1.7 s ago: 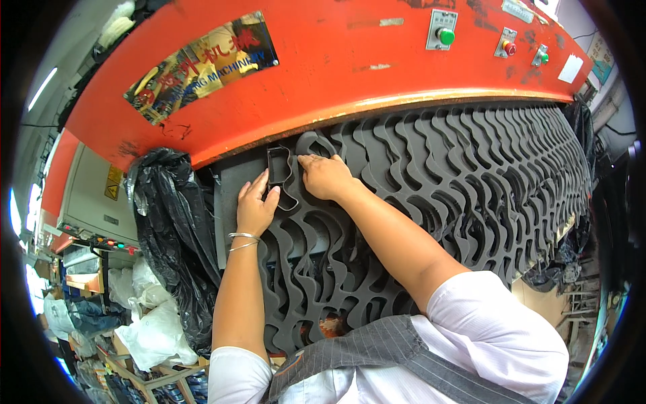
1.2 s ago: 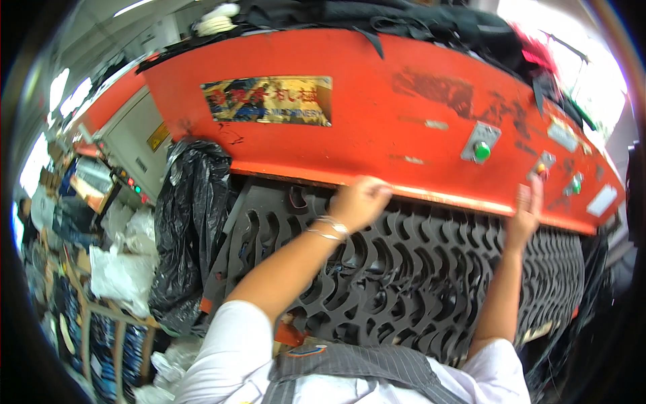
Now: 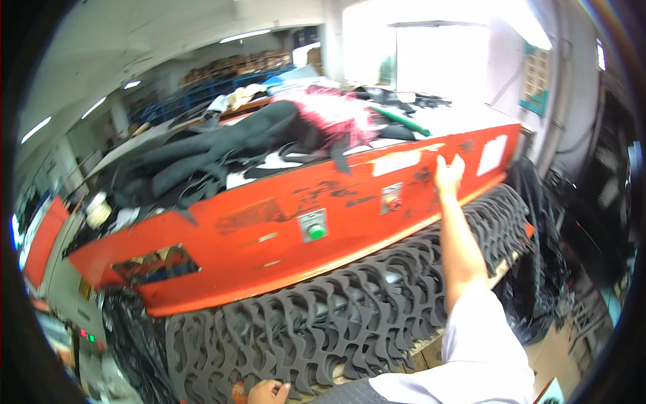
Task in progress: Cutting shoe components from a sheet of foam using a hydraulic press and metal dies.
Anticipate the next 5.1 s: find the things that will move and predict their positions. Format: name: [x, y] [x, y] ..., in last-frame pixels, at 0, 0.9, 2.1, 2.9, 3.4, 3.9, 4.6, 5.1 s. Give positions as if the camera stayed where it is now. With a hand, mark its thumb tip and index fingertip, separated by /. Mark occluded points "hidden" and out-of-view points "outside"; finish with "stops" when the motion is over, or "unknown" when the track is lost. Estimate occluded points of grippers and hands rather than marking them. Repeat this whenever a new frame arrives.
curved metal cutting die: [209, 314] [209, 314] [209, 314] [209, 314] [220, 314] [212, 306] [200, 391] [194, 314]
green and yellow hammer: [400, 120] [425, 101] [274, 348] [214, 175] stops
bunch of curved grey foam pieces: hidden hidden hidden hidden hidden hidden [207, 381] [153, 359]
large grey foam sheet with cut-outs: [343, 318] [314, 315] [319, 331] [289, 346] stops
left hand: [289, 386]/[285, 388] [300, 382]/[292, 387] [206, 337]/[205, 331] [216, 338]/[212, 330] [217, 342]/[213, 332] [216, 343]/[210, 333] outside/[199, 381] [147, 352]/[153, 347]
right hand: [448, 156]/[462, 153] [421, 175]/[417, 177] [308, 383]/[317, 378] [210, 318]/[214, 314] [228, 336]/[230, 332] [218, 303]/[221, 298] outside/[227, 399] [197, 336]/[204, 324]

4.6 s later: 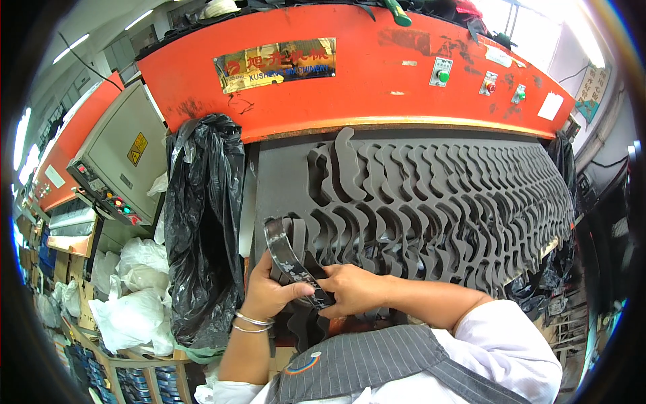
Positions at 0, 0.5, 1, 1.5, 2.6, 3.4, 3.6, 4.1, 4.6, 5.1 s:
curved metal cutting die: [294, 265] [295, 164] [301, 174] [300, 169] hidden hidden hidden hidden hidden hidden
green and yellow hammer: [397, 11] [397, 11] [397, 11] [397, 11] [397, 11] [397, 11] [397, 11] [403, 31] [436, 25] [347, 184]
bunch of curved grey foam pieces: [300, 252] [213, 225] [279, 209] [275, 198] [443, 104] [382, 233] [380, 234] [379, 228] [385, 238] [380, 298]
large grey foam sheet with cut-outs: [409, 217] [409, 217] [409, 217] [409, 217] [409, 217] [409, 217] [409, 217] [395, 183] [398, 193] [401, 209]
left hand: [309, 288]/[291, 252] [210, 211]/[218, 208] [283, 198]/[286, 193] [277, 187]/[278, 182] [451, 118]/[441, 107] [393, 252]/[377, 243] [390, 249]/[374, 240] [389, 241]/[374, 236] [394, 254]/[373, 248] [382, 323]/[372, 304]
right hand: [323, 311]/[313, 285] [288, 196]/[296, 184] [308, 218]/[303, 194] [302, 207]/[299, 184] [529, 91]/[527, 98] [485, 73]/[464, 73] [426, 28]/[395, 40] [389, 82]/[381, 71] [394, 96]/[398, 75] [386, 227]/[387, 218]

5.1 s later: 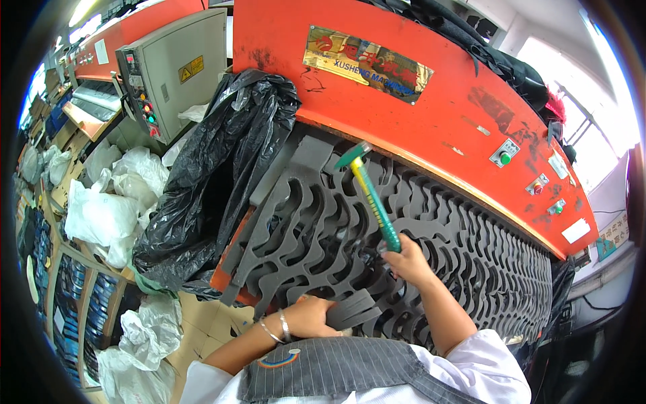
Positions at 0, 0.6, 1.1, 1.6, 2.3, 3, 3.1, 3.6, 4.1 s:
curved metal cutting die: hidden [330, 177] [330, 177] [334, 175] [330, 182] [339, 177] [350, 181] [380, 211] [284, 287]
green and yellow hammer: [371, 197] [508, 63] [507, 52] [501, 73] stops
bunch of curved grey foam pieces: [350, 311] [304, 215] [290, 221] [291, 212] [284, 210] [285, 209] [290, 209] [277, 213] [254, 273]
large grey foam sheet with cut-outs: [404, 242] [413, 265] stops
left hand: [342, 334]/[340, 313] [302, 228]/[294, 198] [292, 229]/[288, 207] [292, 223]/[289, 209] [291, 217]/[288, 204] [292, 218]/[287, 205] [293, 219]/[289, 206] [286, 206]/[294, 192] [270, 307]/[284, 267]
right hand: [386, 251]/[390, 244] [516, 70]/[507, 68] [526, 53]/[513, 53] [324, 176]/[333, 173] [327, 189]/[341, 176] [325, 192]/[340, 185] [343, 188]/[343, 187] [369, 262]/[380, 226] [301, 339]/[283, 308]

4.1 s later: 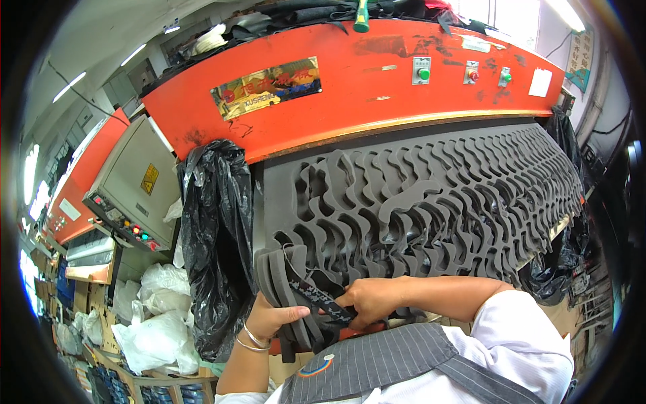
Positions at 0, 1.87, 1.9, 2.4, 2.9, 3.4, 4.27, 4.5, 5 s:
green and yellow hammer: [361, 14] [361, 14] [361, 14] [361, 14] [361, 14] [361, 14] [366, 7] [367, 14] [344, 136]
bunch of curved grey foam pieces: [281, 293] [254, 212] [268, 205] [442, 93] [408, 165] [366, 236] [378, 247] [382, 258] [330, 304]
large grey foam sheet with cut-outs: [414, 212] [414, 212] [414, 212] [414, 212] [414, 212] [414, 212] [385, 181] [379, 183] [352, 202]
left hand: [307, 311]/[301, 276] [254, 204]/[262, 193] [268, 197]/[274, 188] [450, 99]/[441, 85] [418, 157]/[399, 141] [382, 245]/[358, 234] [388, 246]/[372, 237] [396, 262]/[376, 250] [349, 315]/[329, 289]
right hand: [356, 327]/[326, 311] [367, 143]/[368, 121] [389, 127]/[392, 108] [515, 73]/[522, 78] [505, 72]/[516, 78] [504, 68]/[515, 73] [368, 21]/[355, 27] [364, 73]/[351, 71] [373, 175]/[371, 181]

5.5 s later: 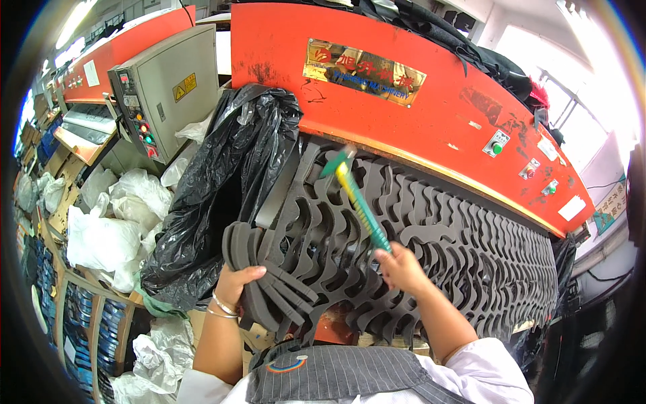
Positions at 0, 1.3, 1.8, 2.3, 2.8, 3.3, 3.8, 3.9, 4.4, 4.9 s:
curved metal cutting die: [328, 172] [319, 168] [318, 177] [403, 215] [433, 286] [517, 339] [539, 312] [535, 290] stops
green and yellow hammer: [361, 207] [496, 64] stops
bunch of curved grey foam pieces: [262, 273] [295, 238] [293, 245] [284, 257] [418, 310] [505, 346] [524, 279] [537, 272] [566, 269] [559, 285]
left hand: [258, 269]/[262, 253] [304, 248]/[297, 226] [297, 246]/[289, 223] [287, 247]/[280, 231] [432, 309]/[442, 268] [509, 347]/[513, 326] [533, 278]/[526, 260] [543, 271]/[539, 256] [561, 277]/[560, 263] [562, 305]/[562, 292]
right hand: [379, 251]/[386, 257] [308, 178]/[319, 173] [309, 180]/[333, 171] [411, 221]/[400, 206] [423, 326]/[428, 300] [498, 365]/[502, 356] [528, 322]/[531, 318] [525, 308]/[526, 304] [558, 301]/[567, 273] [554, 298]/[561, 291]

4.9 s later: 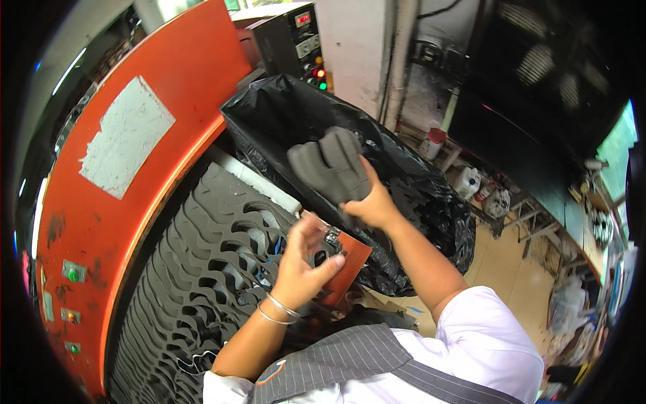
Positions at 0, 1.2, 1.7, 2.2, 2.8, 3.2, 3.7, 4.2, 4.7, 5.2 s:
small stack of grey foam pieces: hidden [232, 159] [240, 158] [314, 140] hidden hidden hidden hidden hidden hidden
stack of wavy grey foam pieces: hidden hidden hidden [165, 259] [141, 265] [182, 251] [183, 262] [171, 273] [181, 254] [203, 220]
thick stack of grey foam pieces: hidden hidden hidden [214, 203] [219, 204] [222, 203] [188, 207] hidden hidden hidden
thick stack of grey foam pieces: hidden hidden hidden hidden hidden hidden [179, 242] [195, 230] [208, 211] hidden
left hand: [338, 262]/[316, 222] [181, 256]/[173, 262] [182, 266]/[173, 274] [180, 268]/[171, 277] [145, 262]/[142, 258] [189, 245]/[176, 257] [191, 255]/[189, 264] [179, 268]/[178, 264] [184, 248]/[185, 248] [203, 239]/[203, 243]
right hand: [343, 208]/[360, 159] [232, 178]/[234, 161] [230, 177]/[236, 160] [333, 111]/[318, 117] [206, 207]/[211, 181] [209, 209]/[223, 179] [185, 209]/[183, 185] [193, 237]/[200, 201] [198, 215]/[204, 184] [189, 230]/[197, 223]

